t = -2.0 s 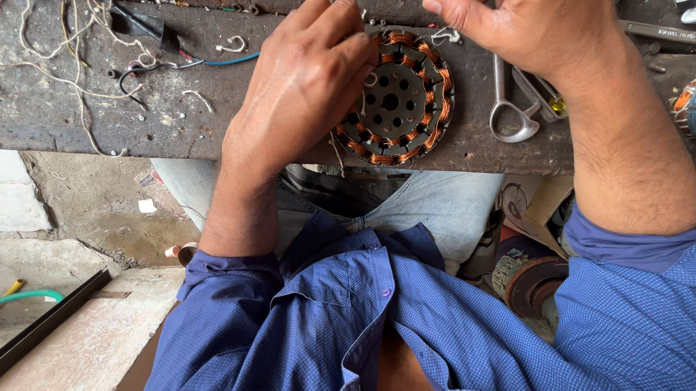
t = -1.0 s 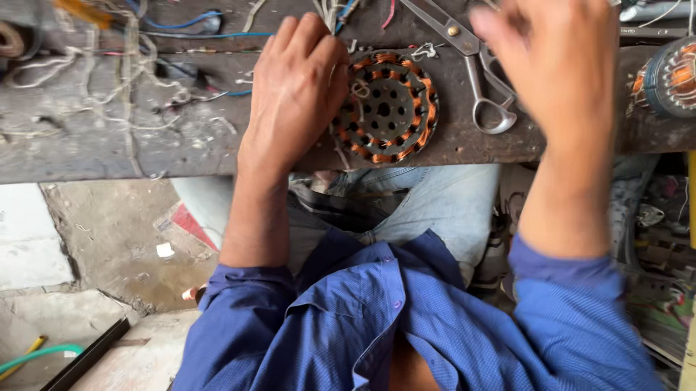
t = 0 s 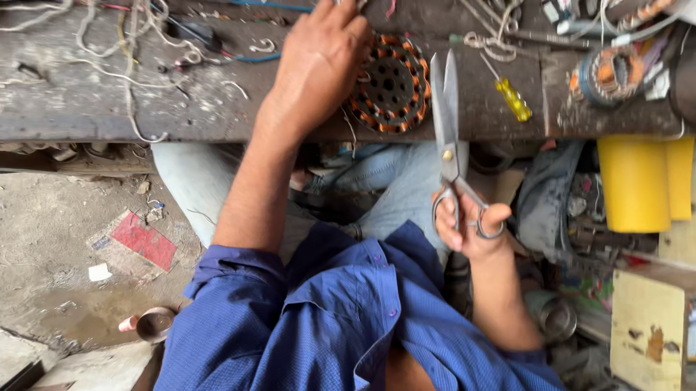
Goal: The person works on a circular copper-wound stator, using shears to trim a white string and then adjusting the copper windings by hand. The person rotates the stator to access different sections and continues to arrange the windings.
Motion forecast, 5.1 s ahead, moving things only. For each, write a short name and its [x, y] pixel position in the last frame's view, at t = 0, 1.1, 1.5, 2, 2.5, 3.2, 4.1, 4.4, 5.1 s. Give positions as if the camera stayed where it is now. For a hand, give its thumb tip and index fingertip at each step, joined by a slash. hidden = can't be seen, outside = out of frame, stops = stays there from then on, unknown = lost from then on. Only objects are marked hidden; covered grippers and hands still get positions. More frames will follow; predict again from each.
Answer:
large metal shears: [448, 155] [388, 139] [391, 137] [397, 131] [526, 76] outside outside outside outside
circular copper-wound stator: [387, 84] [391, 78] [382, 77] [382, 71] [381, 72] [395, 66] stops
left hand: [359, 47]/[356, 41] [371, 50]/[362, 45] [366, 60]/[354, 50] [343, 31]/[342, 20] [358, 52]/[363, 40] [360, 29]/[352, 23] [362, 46]/[360, 31] [358, 48]/[357, 35] [358, 47]/[364, 36]
right hand: [500, 208]/[450, 203] [423, 189]/[388, 199] [459, 170]/[400, 191] [445, 179]/[405, 188] [531, 144]/[504, 147] [444, 33]/outside [423, 28]/[426, 2] [428, 14]/[427, 11] [415, 34]/[427, 21]

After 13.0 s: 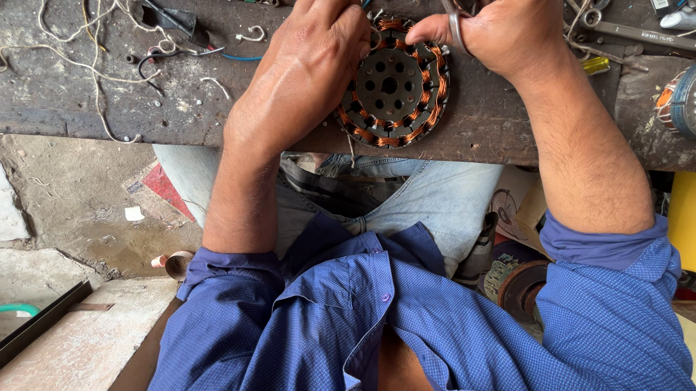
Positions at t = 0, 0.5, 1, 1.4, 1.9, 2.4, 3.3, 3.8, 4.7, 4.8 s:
large metal shears: hidden hidden [451, 7] [447, 4] outside outside outside outside outside outside
circular copper-wound stator: [389, 85] [389, 86] [384, 87] [383, 92] [378, 94] [378, 91] [374, 93] [383, 96] [461, 114] [463, 111]
left hand: [356, 52]/[353, 35] [345, 62]/[350, 44] [349, 61]/[352, 44] [342, 65]/[347, 48] [349, 69]/[353, 54] [338, 71]/[348, 53] [367, 61]/[360, 55] [356, 61]/[355, 51] [381, 76]/[385, 59] [380, 75]/[386, 57]

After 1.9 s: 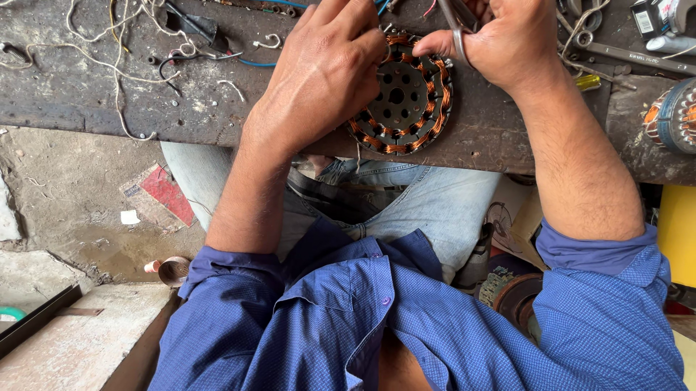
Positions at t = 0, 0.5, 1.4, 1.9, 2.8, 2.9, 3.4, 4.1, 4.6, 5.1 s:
large metal shears: [452, 15] [453, 16] [448, 13] [449, 13] outside outside [484, 30] [431, 167] [429, 170] [423, 168]
circular copper-wound stator: [396, 95] [395, 93] [392, 94] [398, 97] [452, 114] [453, 112] [394, 107] stops
left hand: [360, 75]/[365, 61] [351, 77]/[361, 60] [378, 68]/[372, 63] [367, 68]/[367, 59] [390, 83]/[396, 67] [390, 82]/[396, 65] [361, 27]/[349, 20] [366, 64]/[380, 53] [370, 66]/[385, 50] [384, 66]/[389, 46]
right hand: [430, 53]/[472, 27] [429, 49]/[470, 25] [423, 52]/[467, 24] [426, 56]/[462, 18] [429, 56]/[484, 5] [432, 49]/outside [479, 88]/[480, 78] [512, 223]/[442, 220] [519, 220]/[445, 231] [504, 218]/[441, 229]

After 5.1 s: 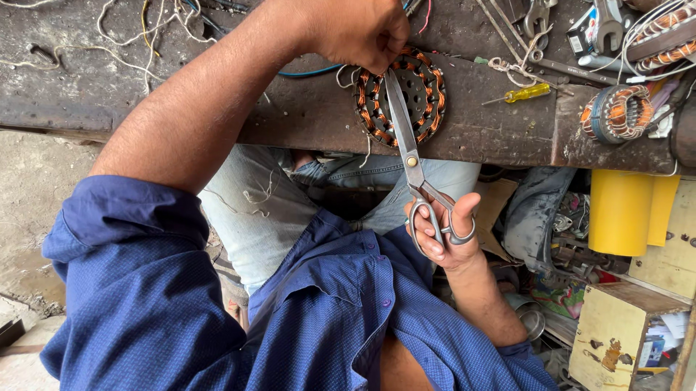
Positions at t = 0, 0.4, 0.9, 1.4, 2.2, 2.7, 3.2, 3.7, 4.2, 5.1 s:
large metal shears: [411, 162] [413, 161] [412, 157] [444, 153] [475, 121] [475, 113] [479, 109] [479, 101] [478, 98] [458, 124]
left hand: [380, 75]/[384, 59] [382, 72]/[383, 60] [383, 62]/[388, 49] [380, 72]/[389, 60] [387, 62]/[391, 50] [390, 64]/[392, 54] [391, 62]/[392, 52] [389, 63]/[394, 56] stops
right hand: [480, 198]/[426, 215] [482, 195]/[429, 214] [476, 191]/[426, 209] [440, 214]/[456, 195] [474, 192]/[522, 157] [485, 190]/[528, 143] [489, 189]/[537, 144] [499, 177]/[540, 127] [498, 172]/[541, 122] [452, 179]/[490, 162]

